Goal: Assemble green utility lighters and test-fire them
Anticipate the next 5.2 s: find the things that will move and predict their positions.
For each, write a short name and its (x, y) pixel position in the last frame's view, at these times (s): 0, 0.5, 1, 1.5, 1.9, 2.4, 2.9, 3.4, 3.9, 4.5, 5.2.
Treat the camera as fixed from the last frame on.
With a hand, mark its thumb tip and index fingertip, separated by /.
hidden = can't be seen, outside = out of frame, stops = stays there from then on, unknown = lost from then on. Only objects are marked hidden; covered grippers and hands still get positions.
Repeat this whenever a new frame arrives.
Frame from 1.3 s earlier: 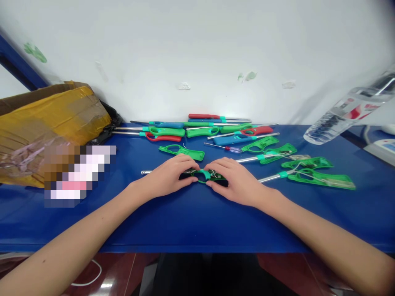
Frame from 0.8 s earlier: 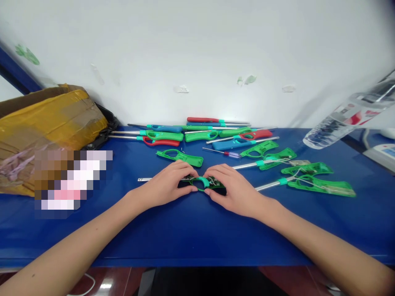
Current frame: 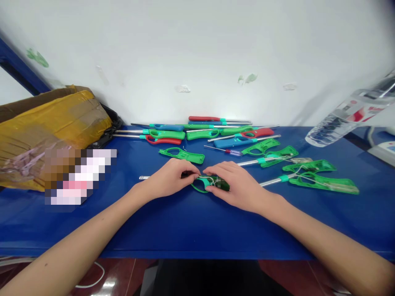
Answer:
green utility lighter body with metal nozzle: (197, 181) (199, 183) (199, 185) (200, 188) (199, 190) (200, 193) (198, 190) (198, 186) stops
left hand: (196, 175)/(201, 179) (199, 177)/(204, 180) (200, 178)/(204, 181) (202, 183)/(203, 186) (198, 184)/(202, 188) (197, 186)/(202, 189) (200, 204)/(202, 186) (201, 196)/(200, 183) (203, 198)/(200, 186) (203, 198)/(201, 187) (204, 195)/(204, 183)
right hand: (209, 187)/(203, 175) (209, 180)/(204, 184) (212, 181)/(208, 186) (209, 183)/(206, 187) (208, 183)/(206, 187) (208, 184)/(204, 187) (212, 190)/(207, 188) (216, 190)/(203, 186) (209, 192)/(200, 190) (211, 188)/(205, 189) (212, 186)/(205, 185)

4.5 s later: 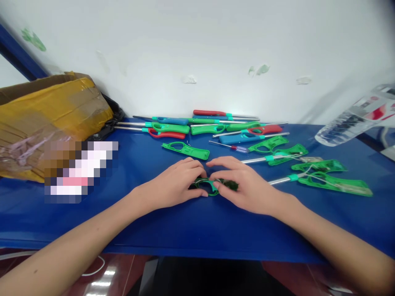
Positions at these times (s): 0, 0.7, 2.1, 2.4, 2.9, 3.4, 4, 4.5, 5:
green utility lighter body with metal nozzle: (203, 184) (204, 182) (201, 177) stops
left hand: (208, 194)/(205, 183) (209, 192)/(209, 179) (190, 176)/(193, 176) (190, 175)/(191, 174) (191, 176)/(195, 175) (191, 176)/(197, 176) (193, 174)/(195, 174) (194, 176)/(194, 177) (193, 176)/(193, 177)
right hand: (217, 184)/(210, 186) (218, 183)/(211, 181) stops

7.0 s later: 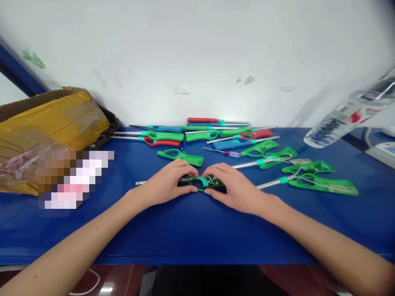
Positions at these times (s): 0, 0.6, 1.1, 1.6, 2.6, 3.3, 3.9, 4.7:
left hand: (198, 189)/(198, 180) (198, 189)/(199, 180) (197, 188)/(199, 180) (197, 188)/(198, 181) (199, 190)/(199, 181) (197, 189)/(198, 181) (197, 188)/(197, 179) (188, 187)/(189, 178)
right hand: (208, 190)/(203, 179) (208, 189)/(201, 180) (205, 190)/(200, 178) (206, 189)/(199, 179) (205, 188)/(200, 181) (203, 185)/(200, 182) (213, 181)/(207, 179) (213, 182)/(207, 180)

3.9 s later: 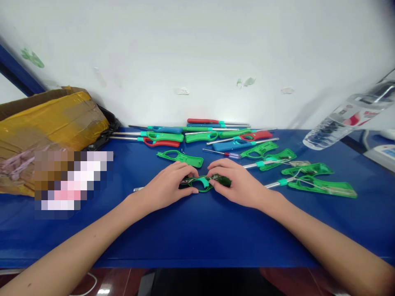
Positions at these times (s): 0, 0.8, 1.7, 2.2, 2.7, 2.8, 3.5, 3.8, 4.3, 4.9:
green utility lighter body with metal nozzle: (196, 183) (194, 182) (196, 182) (194, 179) (194, 179) (194, 178) (192, 173) stops
green lighter casing half: (181, 158) (181, 158) (181, 158) (181, 158) (181, 158) (181, 158) (181, 158) (179, 157) (178, 150) (223, 145)
left hand: (197, 190)/(197, 180) (187, 188)/(188, 180) (188, 183)/(186, 186) (186, 179)/(184, 184) (185, 179)/(183, 183) (185, 179)/(183, 182) (178, 162)/(180, 161) (173, 154)/(174, 154) (152, 135)/(157, 136) (180, 165)/(181, 162)
right hand: (213, 182)/(207, 181) (213, 183)/(207, 181) (227, 169)/(220, 168) (223, 178)/(215, 176) (223, 178)/(210, 167) (233, 159)/(222, 148) (194, 159)/(192, 154) (181, 162)/(185, 154) (191, 152)/(189, 152) (235, 145)/(228, 163)

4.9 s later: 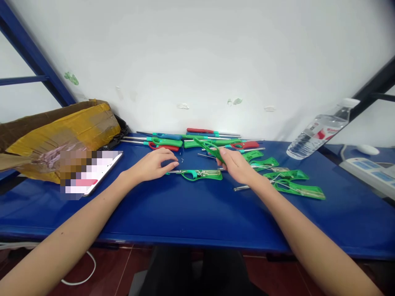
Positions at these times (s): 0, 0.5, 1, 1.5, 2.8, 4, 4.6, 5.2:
green utility lighter body with metal nozzle: (188, 174) (187, 173) (189, 175) (190, 176) (191, 175) (191, 172) (192, 169) (191, 167)
green lighter casing half: (211, 149) (196, 171) (195, 174) (196, 173) (197, 172) (197, 169) (197, 167) (196, 164)
left hand: (178, 164)/(179, 163) (179, 167)/(182, 162) (180, 174)/(184, 172) (184, 177)/(190, 167) (192, 176)/(193, 172) (188, 175)/(190, 174) (187, 173)/(185, 171) (184, 169)/(184, 167)
right hand: (220, 149)/(217, 164) (199, 175)/(197, 167) (199, 179)/(198, 173) (203, 178)/(198, 170) (203, 177)/(201, 173) (204, 174)/(202, 168) (206, 170)/(203, 165) (207, 168)/(204, 163)

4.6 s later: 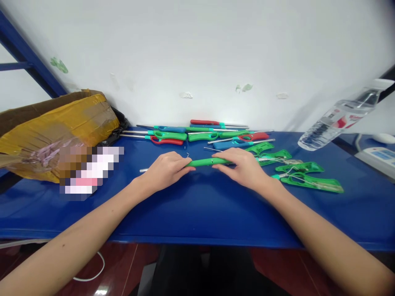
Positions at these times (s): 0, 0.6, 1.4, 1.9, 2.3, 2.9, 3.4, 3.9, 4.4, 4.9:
left hand: (194, 169)/(191, 166) (191, 164)/(190, 162) (194, 167)/(198, 158) (199, 172)/(200, 161) (199, 171)/(199, 166) (199, 175)/(199, 164) (194, 172)/(197, 169) (192, 170)/(191, 167) (197, 172)/(191, 169) (198, 173)/(191, 173)
right hand: (215, 165)/(211, 159) (216, 162)/(212, 157) (214, 156)/(212, 157) (208, 169)/(203, 163) (217, 166)/(213, 159) (215, 167)/(209, 162) (208, 171)/(204, 165) (211, 168)/(206, 162) (210, 168)/(205, 164) (212, 174)/(208, 164)

